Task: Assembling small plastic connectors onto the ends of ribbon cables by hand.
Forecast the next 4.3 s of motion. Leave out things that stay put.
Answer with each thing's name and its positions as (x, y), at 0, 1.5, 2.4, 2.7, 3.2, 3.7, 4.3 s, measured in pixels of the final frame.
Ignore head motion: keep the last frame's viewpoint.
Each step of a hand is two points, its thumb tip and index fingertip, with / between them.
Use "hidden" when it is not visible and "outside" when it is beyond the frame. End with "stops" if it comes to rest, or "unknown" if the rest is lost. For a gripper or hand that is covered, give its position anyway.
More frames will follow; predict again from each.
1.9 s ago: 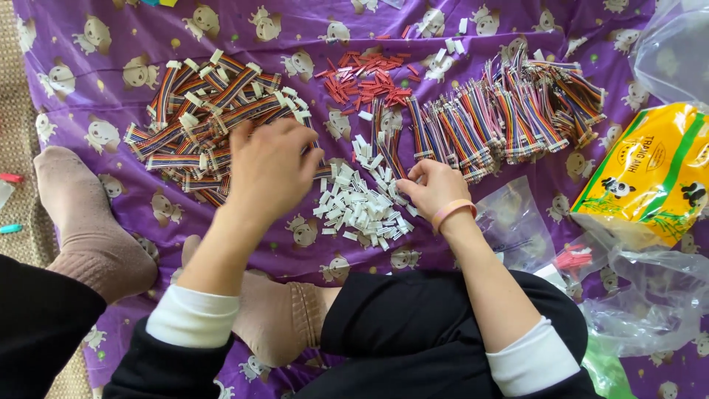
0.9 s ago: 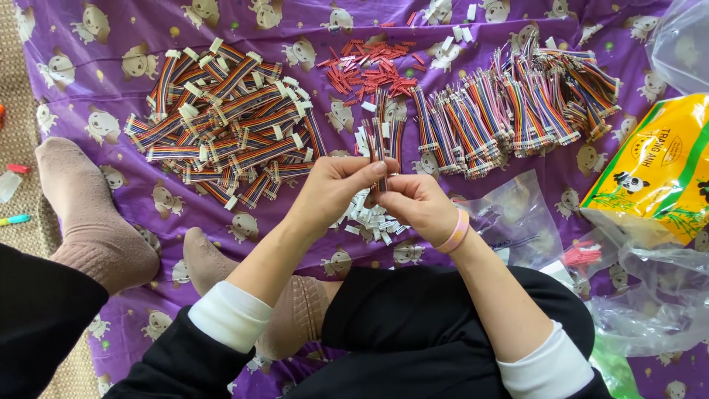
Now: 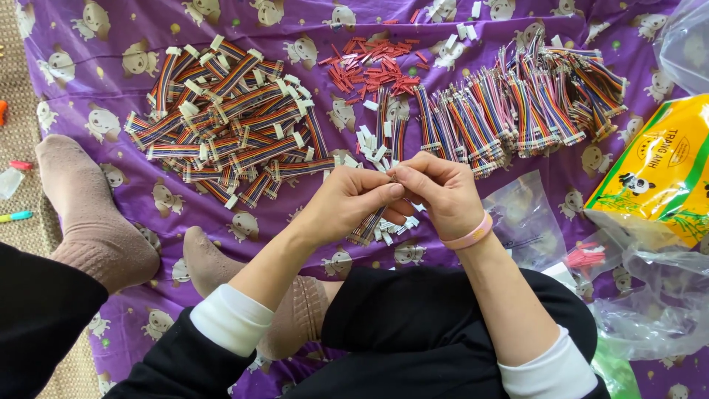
rainbow ribbon cable: (373, 216) (376, 207) (369, 204) (367, 204) (363, 204) (367, 202) (373, 189)
white plastic connector: hidden (392, 206) (389, 200) (386, 200) (382, 201) (383, 198) (386, 187)
left hand: (398, 186)/(408, 196) (380, 213)/(390, 216) (375, 208)/(376, 216) (373, 205)/(374, 217) (370, 207)/(371, 216) (372, 207)/(369, 216) (377, 201)/(378, 207)
right hand: (398, 172)/(390, 172) (395, 203)/(385, 190) (399, 199)/(388, 188) (397, 198)/(386, 185) (392, 202)/(383, 188) (391, 199)/(384, 185) (391, 191)/(384, 178)

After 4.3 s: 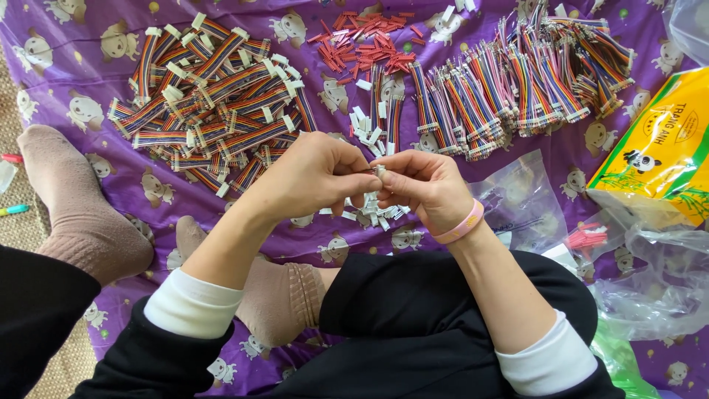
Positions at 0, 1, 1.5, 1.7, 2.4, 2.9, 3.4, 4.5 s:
left hand: (368, 187)/(370, 193) (359, 176)/(356, 200) (361, 175)/(362, 190) (361, 180)/(361, 193) (366, 172)/(365, 178) (360, 164)/(355, 171) (360, 167)/(357, 175) (337, 165)/(328, 136)
right hand: (385, 176)/(378, 163) (381, 174)/(377, 162) (377, 176)/(374, 164) (376, 179)/(372, 170) (386, 168)/(382, 159) (382, 175)/(379, 163) (382, 178)/(379, 166) (433, 211)/(444, 200)

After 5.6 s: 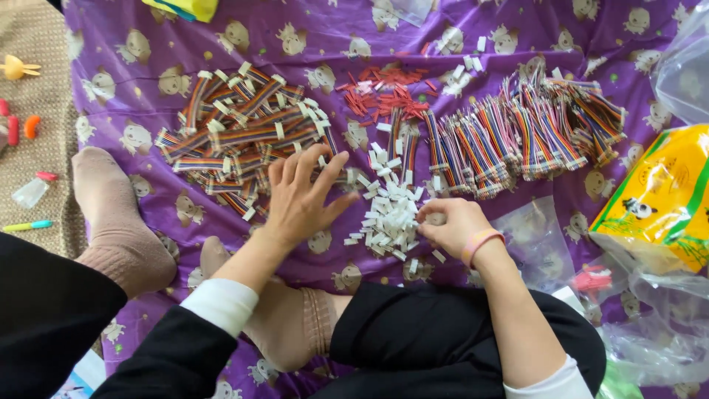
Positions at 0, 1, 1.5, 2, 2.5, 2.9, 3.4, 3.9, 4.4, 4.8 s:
rainbow ribbon cable: (394, 132) (394, 132) (403, 136) (429, 148) (412, 161) (388, 200) (407, 194) (404, 184) (405, 205) (404, 212)
handful of white plastic connectors: (434, 219) (455, 203) (457, 204) hidden hidden hidden hidden (431, 195) (433, 210) (435, 224)
left hand: (358, 191)/(347, 152) (393, 160)/(383, 151) (399, 150)/(386, 153) (431, 156)/(416, 170) (417, 176)/(424, 173) (390, 162)/(402, 160) (414, 200)/(415, 203) (393, 191)/(401, 193) (398, 213)/(406, 214) (398, 213)/(407, 212)
right hand: (426, 232)/(420, 223) (445, 189)/(440, 176) (445, 170)/(433, 172) (421, 182)/(416, 188) (410, 195)/(404, 197) (416, 191)/(407, 189) (419, 180)/(416, 183) (434, 182)/(415, 165) (410, 201)/(403, 190) (409, 216)/(398, 198)

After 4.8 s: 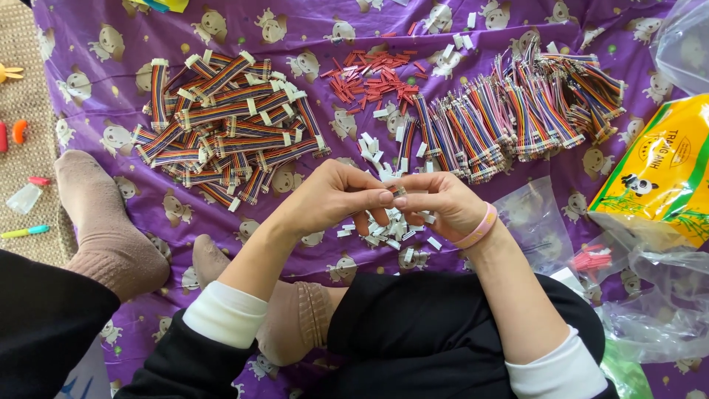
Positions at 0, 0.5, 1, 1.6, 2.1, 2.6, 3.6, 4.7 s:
rainbow ribbon cable: (385, 197) (375, 206) (352, 211) (350, 207) (371, 201) (375, 192) (377, 191) (384, 183)
handful of white plastic connectors: (427, 211) (434, 208) (431, 210) (428, 205) (427, 201) (426, 195) stops
left hand: (386, 200)/(395, 199) (380, 210)/(386, 213) (377, 208)/(379, 214) (376, 207)/(380, 213) (376, 208)/(379, 218) (374, 199)/(376, 212) (367, 198)/(367, 218) (379, 187)/(376, 194)
right hand: (399, 204)/(388, 186) (409, 192)/(399, 183) (406, 196)/(396, 187) (399, 201)/(391, 186) (396, 200)/(392, 188) (390, 196)/(390, 185) (397, 193)/(395, 181) (397, 186)/(395, 176)

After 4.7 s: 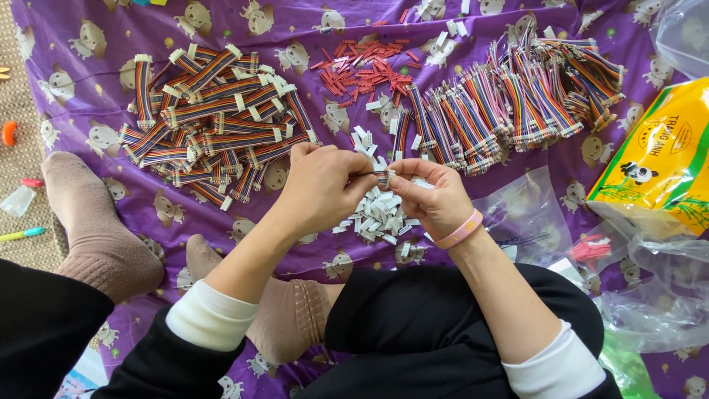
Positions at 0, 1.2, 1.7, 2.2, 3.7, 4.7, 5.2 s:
rainbow ribbon cable: (377, 177) (371, 185) (376, 183) hidden (257, 157) stops
rainbow ribbon cable: (401, 134) (401, 134) (401, 134) (401, 134) (384, 141) (377, 213) (376, 212)
white plastic connector: (390, 177) (383, 185) (387, 180) hidden (276, 119) stops
left hand: (371, 181)/(369, 188) (362, 185)/(358, 192) (375, 182)/(371, 186) (329, 134)/(329, 129) (402, 159)/(408, 156) (402, 178)/(414, 177) (408, 181)/(413, 195)
right hand: (390, 179)/(389, 169) (384, 188)/(384, 178) (389, 183)/(388, 173) (456, 122)/(436, 139) (399, 181)/(396, 190) (405, 159)/(397, 157) (407, 159)/(402, 166)

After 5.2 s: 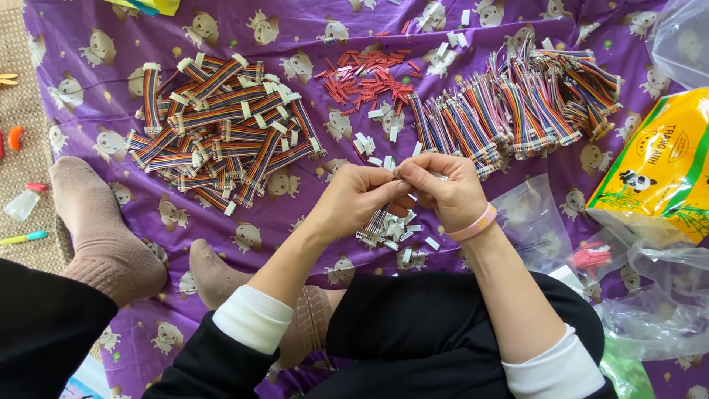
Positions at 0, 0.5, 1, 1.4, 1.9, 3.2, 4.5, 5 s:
rainbow ribbon cable: (378, 215) (394, 173) (393, 174) (387, 181) (388, 189) (388, 190) (370, 195) (354, 198)
handful of white plastic connectors: hidden hidden (417, 187) (416, 183) (421, 194) (426, 205) (428, 208) hidden
left hand: (408, 185)/(414, 199) (398, 180)/(407, 177) (390, 184)/(401, 181) (385, 183)/(395, 181) (390, 193)/(399, 193) (391, 198)/(401, 193) (377, 200)/(381, 203) (376, 198)/(380, 205)
right hand: (407, 164)/(402, 172) (409, 158)/(407, 164) (415, 162)/(395, 155) (418, 172)/(393, 158) (406, 164)/(394, 164) (405, 189)/(394, 180) (403, 190)/(392, 175) (399, 190)/(390, 174)

